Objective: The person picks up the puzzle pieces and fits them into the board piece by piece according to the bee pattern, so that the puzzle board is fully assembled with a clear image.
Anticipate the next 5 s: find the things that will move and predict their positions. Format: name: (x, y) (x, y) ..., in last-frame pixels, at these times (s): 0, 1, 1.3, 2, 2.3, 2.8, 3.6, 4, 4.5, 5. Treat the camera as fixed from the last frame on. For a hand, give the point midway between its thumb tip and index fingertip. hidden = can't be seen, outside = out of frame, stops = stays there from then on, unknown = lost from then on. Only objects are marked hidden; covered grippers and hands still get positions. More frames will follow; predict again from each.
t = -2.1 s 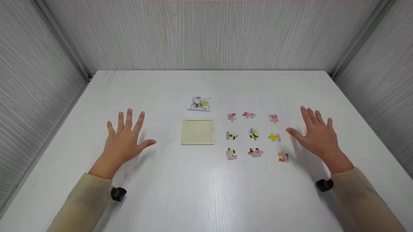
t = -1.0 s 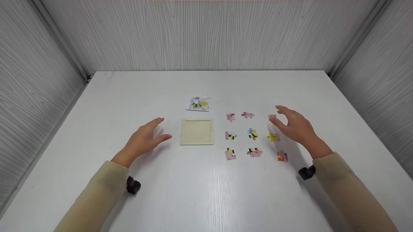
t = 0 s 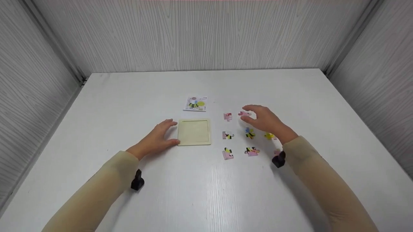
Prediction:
pink corner puzzle piece with red patch: (228, 117) (228, 117) (228, 117) (227, 116) (224, 115) (217, 116) (201, 118) (191, 121) (186, 127) (186, 126)
right hand: (239, 111) (229, 112) (226, 113) (226, 113) (224, 112) (216, 113) (200, 115) (191, 118) (187, 124) (186, 123)

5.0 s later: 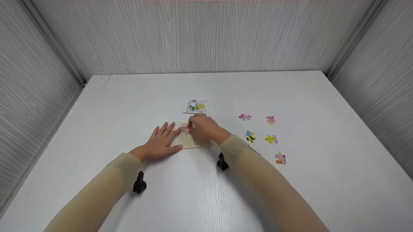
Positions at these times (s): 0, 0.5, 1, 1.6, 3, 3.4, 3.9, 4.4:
right hand: (186, 126) (186, 125) (186, 124) (184, 121) (215, 111) (230, 108) (240, 109) (247, 110)

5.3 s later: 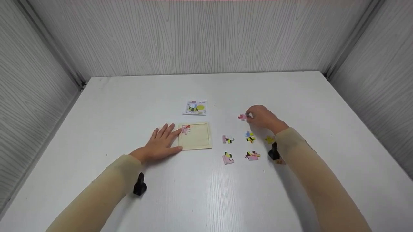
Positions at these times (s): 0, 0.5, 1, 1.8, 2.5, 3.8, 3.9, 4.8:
pink edge puzzle piece with two side tabs: (245, 117) (244, 117) (239, 118) (229, 121) (217, 124) (197, 127) stops
right hand: (243, 114) (244, 115) (239, 116) (229, 119) (216, 123) (197, 125) (197, 125) (194, 125)

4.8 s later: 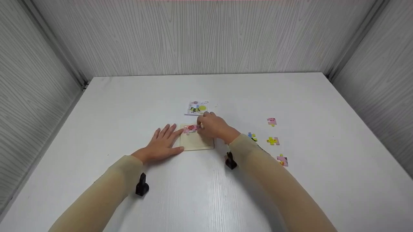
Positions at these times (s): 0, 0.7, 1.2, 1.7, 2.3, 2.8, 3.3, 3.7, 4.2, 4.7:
right hand: (196, 126) (195, 125) (195, 126) (192, 128) (192, 128) (191, 128) (200, 125) (207, 122) (217, 119) (230, 116)

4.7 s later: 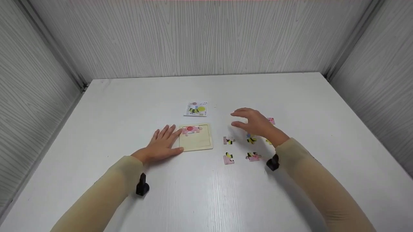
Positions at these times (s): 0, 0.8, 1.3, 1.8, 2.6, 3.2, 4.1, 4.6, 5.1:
pink corner puzzle piece with yellow tab: (270, 121) (270, 121) (270, 121) (270, 121) (270, 121) (263, 118) (232, 121) (218, 122) (208, 125)
right hand: (229, 117) (255, 115) (269, 115) (270, 117) (269, 119) (262, 116) (232, 120) (219, 121) (208, 124)

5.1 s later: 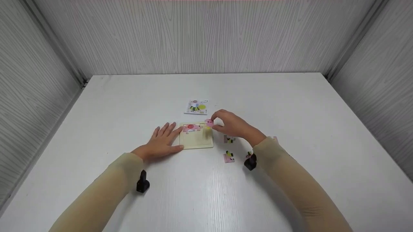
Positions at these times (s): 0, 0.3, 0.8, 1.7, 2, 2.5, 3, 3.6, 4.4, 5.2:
right hand: (209, 122) (206, 123) (205, 123) (204, 124) (203, 124) (201, 125) (201, 126) (200, 125) (201, 128) (203, 128)

